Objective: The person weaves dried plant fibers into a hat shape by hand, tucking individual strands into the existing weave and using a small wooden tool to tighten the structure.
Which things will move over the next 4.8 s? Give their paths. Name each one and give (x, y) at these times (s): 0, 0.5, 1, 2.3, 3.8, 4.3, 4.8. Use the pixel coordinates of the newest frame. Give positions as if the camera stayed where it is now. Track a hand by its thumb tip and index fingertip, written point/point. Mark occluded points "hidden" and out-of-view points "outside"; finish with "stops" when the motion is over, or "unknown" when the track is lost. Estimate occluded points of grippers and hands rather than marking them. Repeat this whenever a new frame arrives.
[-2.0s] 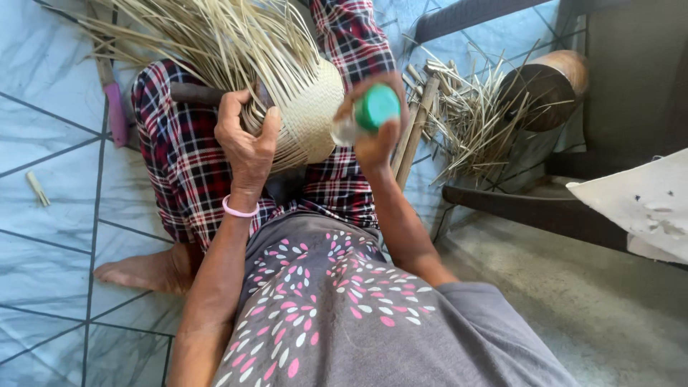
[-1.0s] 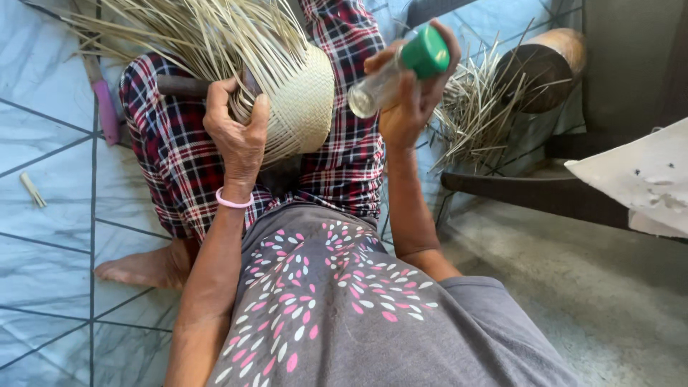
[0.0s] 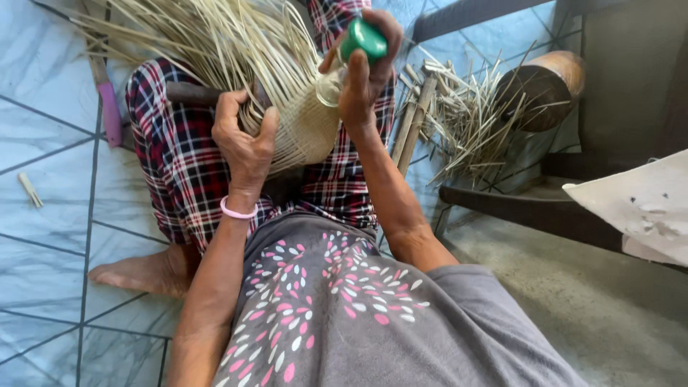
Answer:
small clear bottle with green cap: (349, 59) (347, 78) (337, 144) (424, 84) (411, 85) stops
partly woven straw hat on a wooden form: (292, 108) (290, 105) (289, 107) (295, 112) (300, 107) (301, 107) (305, 113)
left hand: (269, 109)/(252, 103) (268, 109)/(250, 99) (271, 109)/(248, 96) (270, 108)/(238, 83) (263, 19)/(231, 53) (295, 23)/(265, 62) (331, 51)/(288, 68)
right hand: (358, 53)/(363, 21) (346, 69)/(361, 43) (335, 165)/(350, 114) (427, 75)/(477, 65) (321, 124)/(334, 89) (309, 125)/(337, 85) (310, 125)/(336, 85)

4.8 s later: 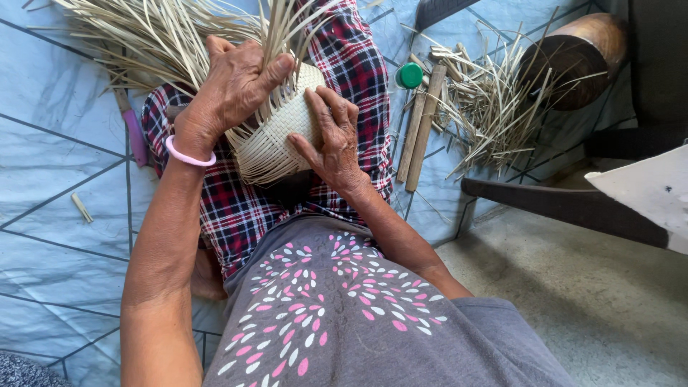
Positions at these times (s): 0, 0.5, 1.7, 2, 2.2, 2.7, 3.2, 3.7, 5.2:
partly woven straw hat on a wooden form: (279, 124) (279, 126) (262, 132) (260, 138) (262, 136) (271, 130) (262, 136) (260, 134) (264, 128)
left hand: (289, 61)/(257, 82) (343, 86)/(333, 8) (252, 128)/(238, 113) (251, 122)/(236, 111) (251, 124)/(235, 112) (297, 155)/(253, 122) (249, 143)/(249, 120) (248, 141)/(249, 120) (251, 126)/(237, 101)
right hand: (290, 134)/(311, 92) (290, 133)/(313, 87) (256, 137)/(247, 120) (249, 128)/(247, 114) (265, 132)/(258, 108) (292, 166)/(272, 106) (266, 135)/(264, 108) (267, 128)/(266, 108) (270, 152)/(261, 131)

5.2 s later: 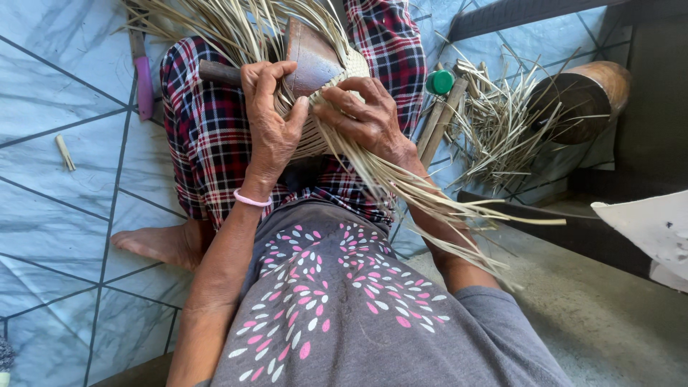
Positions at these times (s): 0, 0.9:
right hand: (320, 127)/(316, 104) (327, 110)/(327, 95)

